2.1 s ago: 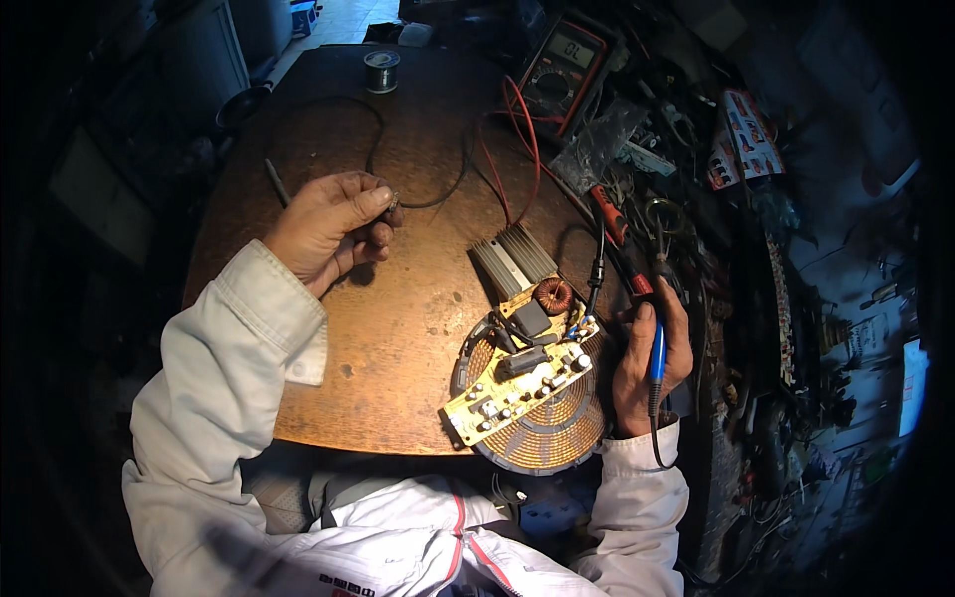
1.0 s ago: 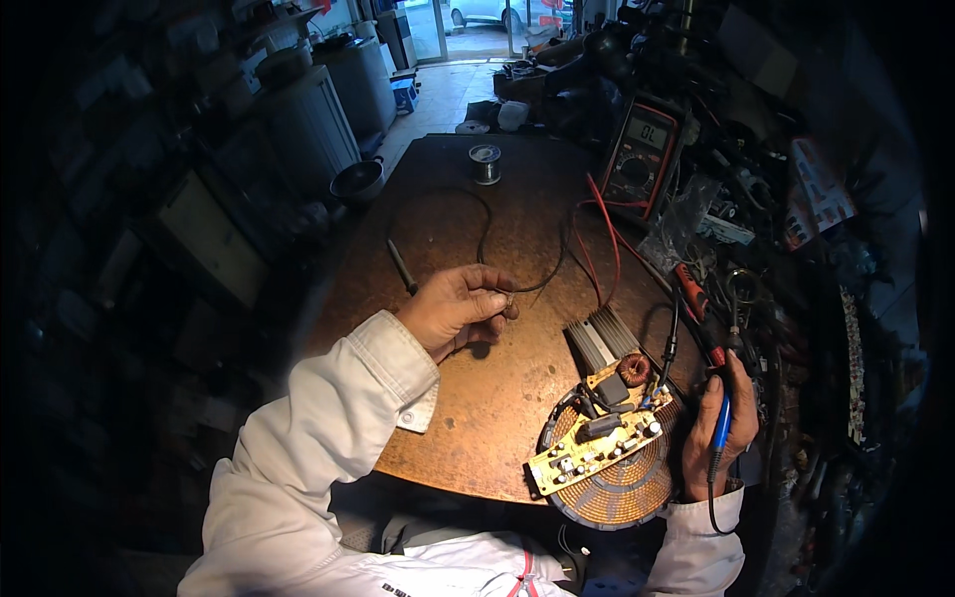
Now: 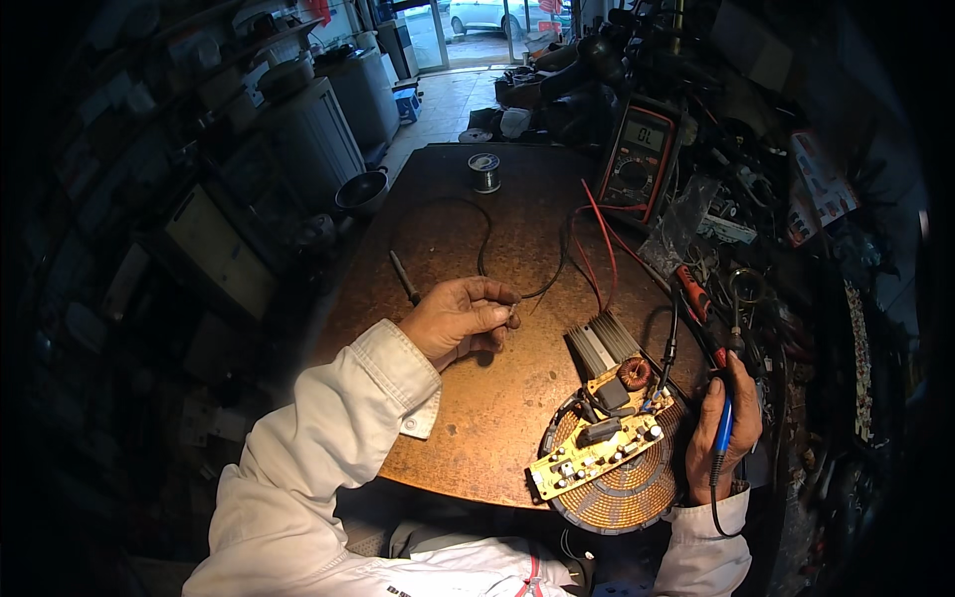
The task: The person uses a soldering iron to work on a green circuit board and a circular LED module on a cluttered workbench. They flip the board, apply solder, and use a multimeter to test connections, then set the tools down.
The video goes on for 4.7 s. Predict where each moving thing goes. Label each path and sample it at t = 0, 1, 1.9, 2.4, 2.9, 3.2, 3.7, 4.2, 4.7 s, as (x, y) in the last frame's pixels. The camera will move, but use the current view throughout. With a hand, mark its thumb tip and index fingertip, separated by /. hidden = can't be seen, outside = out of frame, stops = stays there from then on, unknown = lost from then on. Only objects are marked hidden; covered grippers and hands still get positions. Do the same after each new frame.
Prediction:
small electronic component: (512, 310) hidden hidden (499, 293) (510, 301) (496, 261) (431, 249) stops
black multimeter probe: (404, 278) (404, 278) (404, 278) (404, 278) (404, 278) (404, 278) (418, 281) (395, 261) (401, 236)
left hand: (506, 310)/(513, 300) (463, 244)/(469, 237) (490, 275)/(490, 264) (492, 293)/(495, 285) (499, 300)/(504, 290) (487, 257)/(493, 250) (415, 258)/(412, 244) (421, 282)/(415, 274) (414, 260)/(412, 247)

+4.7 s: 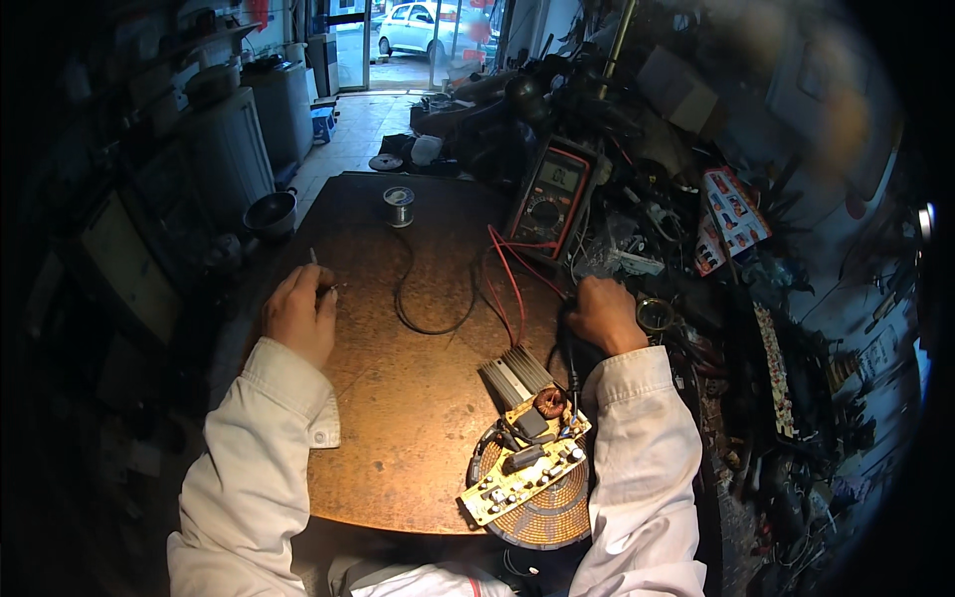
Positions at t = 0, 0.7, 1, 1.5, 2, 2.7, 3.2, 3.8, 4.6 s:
small electronic component: (343, 285) (343, 285) (343, 285) hidden hidden (386, 293) (386, 295) (391, 299) (415, 324)
black multimeter probe: (316, 272) (316, 252) (305, 255) (327, 256) (404, 318) (416, 317) (433, 341) (434, 341) (466, 316)
red multimeter probe: (571, 298) (379, 402) (348, 428) (467, 300) (429, 370) (440, 358) (452, 375) (451, 368) (467, 344)
left hand: (327, 296)/(327, 283) (334, 259)/(330, 248) (326, 261)/(321, 251) (346, 278)/(344, 265) (406, 367)/(409, 352) (364, 296)/(375, 283) (368, 297)/(378, 281) (373, 302)/(383, 293) (397, 325)/(404, 306)
right hand: (572, 314)/(588, 297) (350, 407)/(353, 423) (355, 432)/(370, 431) (460, 280)/(454, 308) (419, 313)/(414, 334) (412, 333)/(413, 332) (418, 366)/(424, 366) (415, 370)/(424, 367) (451, 306)/(445, 313)

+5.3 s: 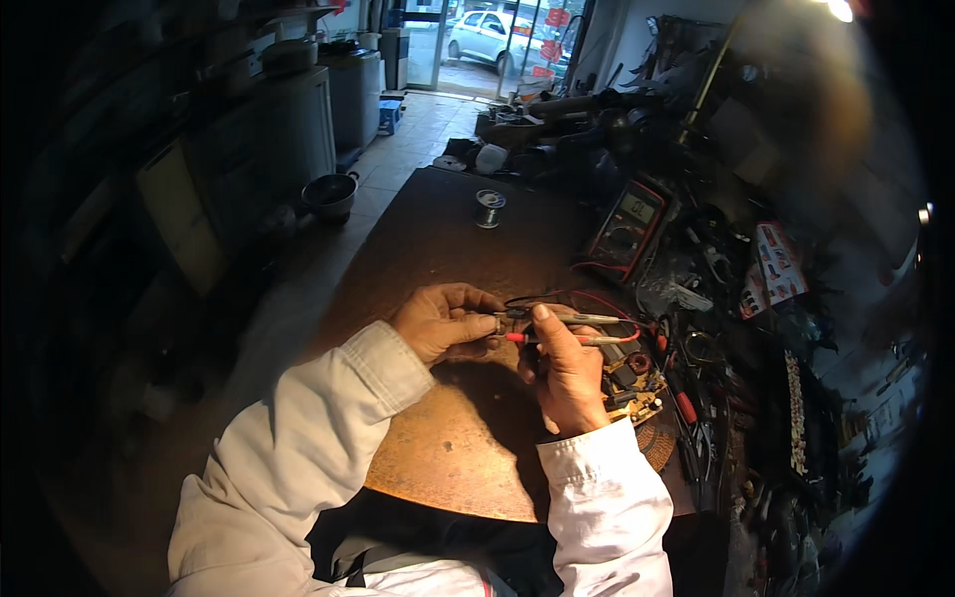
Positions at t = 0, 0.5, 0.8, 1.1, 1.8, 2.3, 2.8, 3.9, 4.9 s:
small electronic component: (498, 324) (494, 327) (499, 321) (501, 325) (497, 329) (495, 329) (494, 330) hidden (478, 364)
black multimeter probe: (561, 316) (558, 317) (567, 317) (565, 316) (560, 317) (562, 317) (561, 318) (544, 321) (488, 299)
left hand: (490, 320)/(495, 306) (484, 323)/(488, 307) (490, 313)/(500, 308) (492, 319)/(502, 322) (488, 324)/(495, 327) (485, 323)/(491, 328) (483, 322)/(488, 328) (483, 322)/(473, 310) (484, 322)/(488, 303)
right hand: (543, 307)/(534, 312) (537, 306)/(527, 313) (546, 307)/(540, 312) (546, 305)/(538, 309) (541, 305)/(534, 317) (540, 306)/(533, 318) (538, 305)/(529, 317) (516, 322)/(517, 340) (530, 304)/(515, 332)

